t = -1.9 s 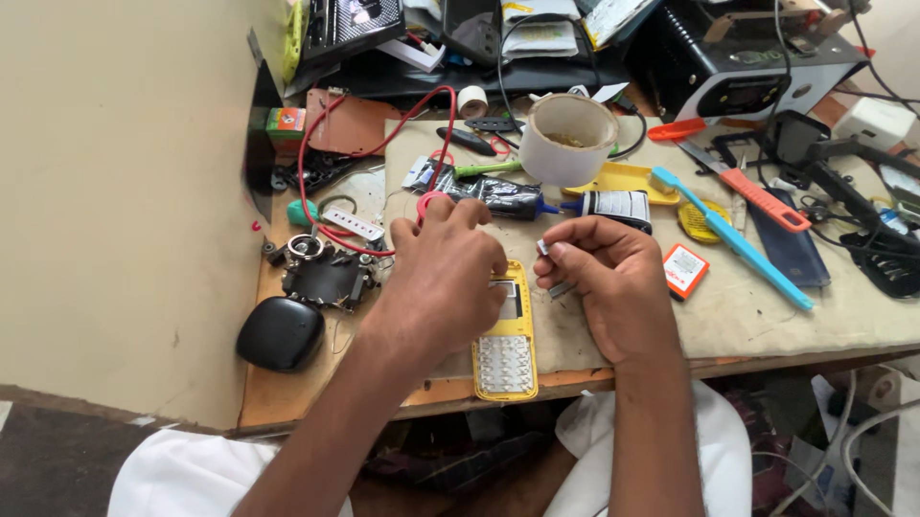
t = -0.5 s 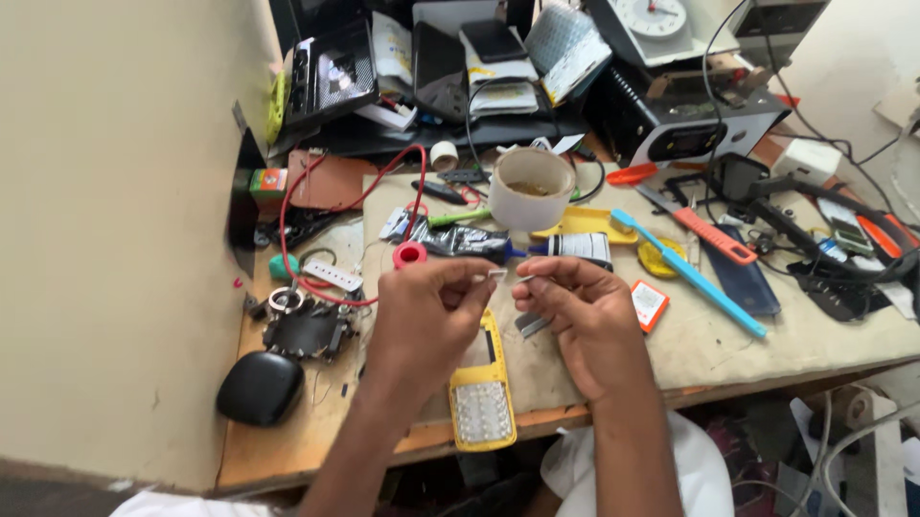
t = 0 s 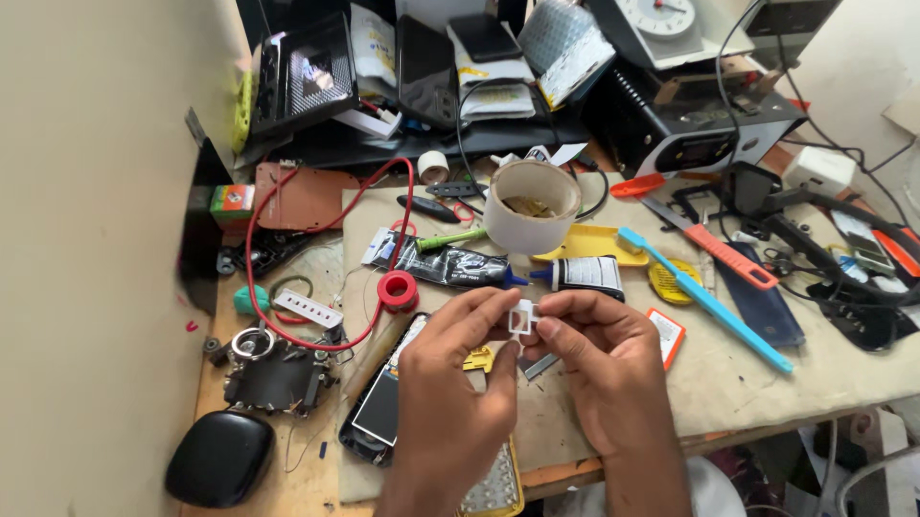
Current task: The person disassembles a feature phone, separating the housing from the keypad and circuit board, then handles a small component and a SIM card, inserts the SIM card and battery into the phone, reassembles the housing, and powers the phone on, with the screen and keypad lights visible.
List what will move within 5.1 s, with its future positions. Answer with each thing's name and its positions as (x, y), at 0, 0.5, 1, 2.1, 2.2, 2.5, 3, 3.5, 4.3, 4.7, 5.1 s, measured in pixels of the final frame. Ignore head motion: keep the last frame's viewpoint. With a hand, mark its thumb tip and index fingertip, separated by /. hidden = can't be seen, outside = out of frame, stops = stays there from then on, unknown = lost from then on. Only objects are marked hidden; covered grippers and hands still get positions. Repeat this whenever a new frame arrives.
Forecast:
white SIM adapter frame: (522, 319) (510, 329) (514, 327) (523, 343) (522, 342) (528, 340) (538, 351) (536, 348) (542, 360) stops
small SIM card: (538, 322) (535, 327) (531, 337) (527, 342) (525, 341) (530, 339) (540, 351) (538, 348) (544, 360) stops
left hand: (510, 350)/(512, 296) (510, 351)/(504, 303) (516, 353)/(512, 304) (516, 347)/(510, 311) (511, 347)/(504, 305) (518, 349)/(507, 307) (530, 361)/(504, 304) (530, 362)/(505, 308) (531, 370)/(509, 332) (523, 367)/(503, 350) (538, 361)/(504, 343)
right hand: (549, 325)/(545, 306) (552, 339)/(550, 319) (544, 346)/(544, 317) (534, 347)/(528, 322) (533, 350)/(528, 324) (536, 348)/(535, 326) (542, 364)/(553, 326) (545, 361)/(564, 329) (545, 375)/(559, 339) (545, 372)/(559, 340) (563, 358)/(557, 326)

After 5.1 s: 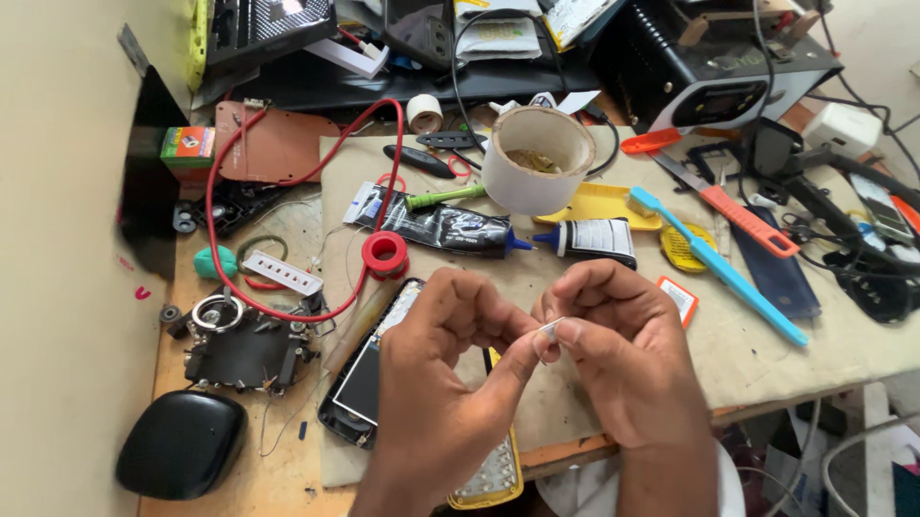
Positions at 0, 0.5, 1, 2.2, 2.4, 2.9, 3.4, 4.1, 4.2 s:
white SIM adapter frame: (549, 327) (592, 354) (586, 358) (597, 342) (595, 344) (590, 349) stops
small SIM card: (551, 327) (593, 348) (589, 349) hidden hidden hidden hidden hidden hidden
left hand: (544, 335)/(506, 316) (604, 484)/(588, 427) outside outside outside outside (610, 430)/(591, 360) (590, 400)/(561, 286) (589, 397)/(562, 289)
right hand: (568, 331)/(564, 296) (597, 351)/(600, 328) (593, 374)/(603, 352) (684, 384)/(597, 321) (655, 398)/(623, 349) (599, 396)/(595, 331) (593, 367)/(607, 347) (675, 399)/(593, 331) (680, 396)/(591, 327)

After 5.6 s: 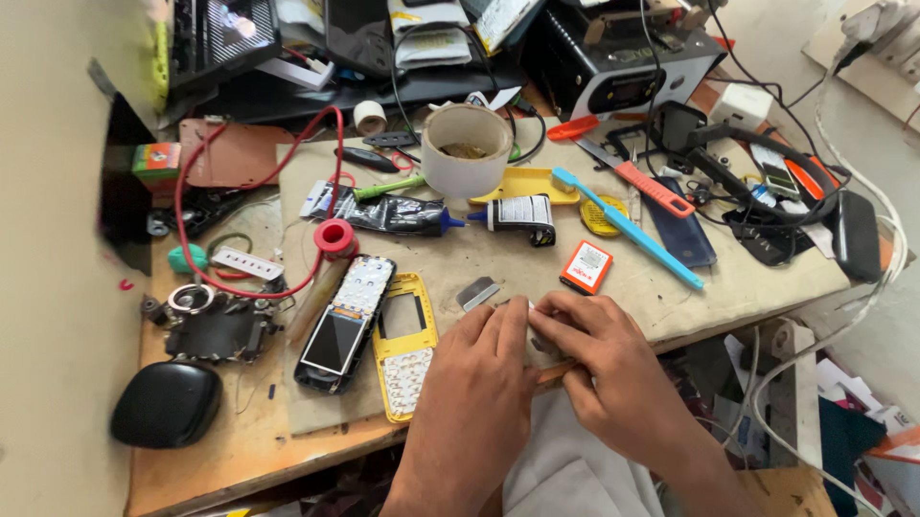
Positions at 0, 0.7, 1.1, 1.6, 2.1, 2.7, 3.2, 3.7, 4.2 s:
white SIM adapter frame: (523, 310) (523, 310) (525, 305) (523, 300) (530, 290) (522, 265) (524, 271) (527, 276) (528, 281)
left hand: (534, 380)/(520, 305) (539, 385)/(517, 329) (532, 379)/(516, 323) (537, 344)/(521, 311) (520, 289)/(516, 255) (520, 264)/(502, 242) (518, 276)/(503, 253) (524, 278)/(501, 263) (520, 281)/(494, 266)
right hand: (573, 370)/(535, 314) (585, 352)/(536, 314) (546, 331)/(534, 293) (529, 298)/(529, 282) (537, 287)/(528, 269) (536, 278)/(535, 252) (534, 283)/(530, 285) (537, 290)/(535, 284) (542, 294)/(539, 286)

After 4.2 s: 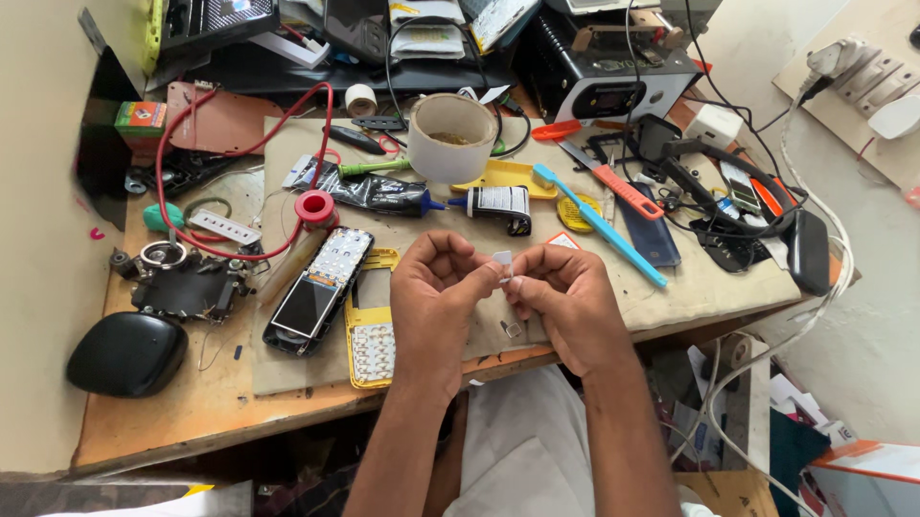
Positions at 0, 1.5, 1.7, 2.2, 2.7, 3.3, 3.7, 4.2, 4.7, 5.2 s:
white SIM adapter frame: (502, 266) (503, 270) (500, 262) (512, 265) (511, 270) (487, 264) (487, 252) (488, 259) (491, 267) (499, 263)
small SIM card: (510, 329) (510, 329) (510, 329) (510, 329) (510, 329) (510, 329) (510, 327) (520, 280) (509, 272) (510, 269)
left hand: (494, 265)/(470, 250) (505, 274)/(505, 253) (499, 270)/(498, 245) (511, 265)/(508, 252) (507, 267)/(501, 247) (490, 260)/(490, 249) (484, 257)/(484, 240) (495, 271)/(489, 242) (494, 275)/(491, 255) (501, 266)/(496, 249)
right hand: (515, 282)/(512, 275) (509, 272)/(505, 271) (509, 276)/(505, 273) (518, 276)/(523, 251) (516, 282)/(523, 251) (520, 269)/(522, 241) (521, 342)/(518, 319) (525, 290)/(528, 284) (515, 279)/(517, 259) (520, 271)/(515, 263)

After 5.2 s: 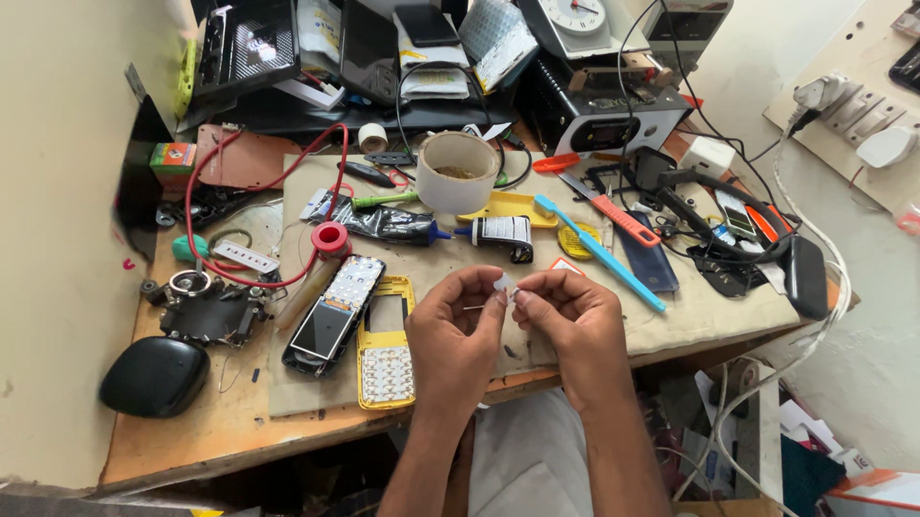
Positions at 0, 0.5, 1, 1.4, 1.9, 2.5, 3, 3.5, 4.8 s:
white SIM adapter frame: (503, 289) (514, 288) (511, 295) (504, 296) (505, 299) (491, 286) (486, 284) stops
left hand: (505, 292)/(500, 275) (517, 297)/(512, 275) (514, 297)/(511, 274) (507, 298)/(504, 283) (512, 301)/(505, 286) (503, 292)/(493, 272) (511, 297)/(510, 291) (511, 298)/(510, 295) (516, 310)/(512, 311)
right hand: (523, 296)/(518, 289) (532, 296)/(528, 288) (528, 297)/(522, 286) (521, 298)/(516, 292) (522, 298)/(517, 292) (528, 289)/(528, 282) (525, 295)/(527, 286) (526, 300)/(530, 291) (529, 319)/(531, 293)

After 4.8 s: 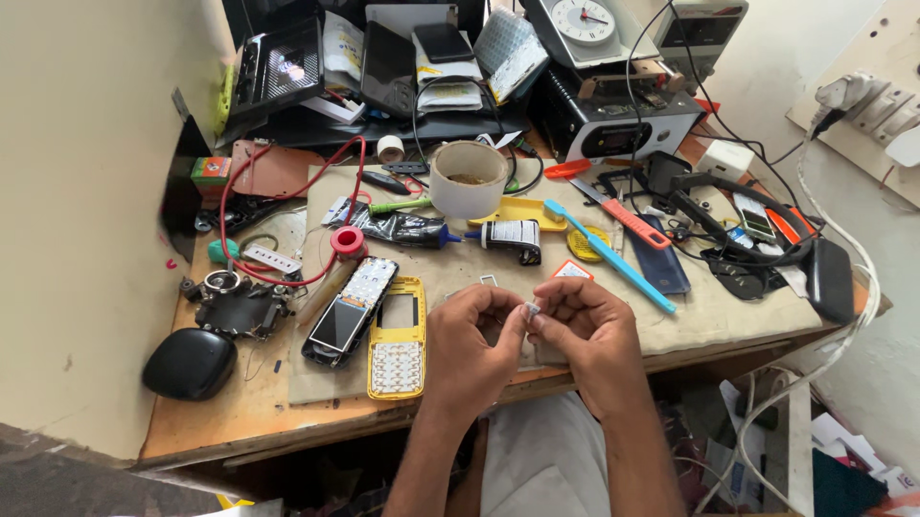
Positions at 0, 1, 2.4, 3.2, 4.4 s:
small SIM card: (532, 309) (543, 316) (541, 322) (551, 329) (551, 328)
left hand: (523, 310)/(520, 311) (534, 317)/(531, 317) (536, 328)/(530, 315) (542, 335)/(539, 320) (544, 333)/(541, 318)
right hand: (538, 320)/(540, 295) (544, 325)/(548, 295) (545, 327)/(546, 288) (561, 340)/(524, 291) (562, 341)/(540, 290)

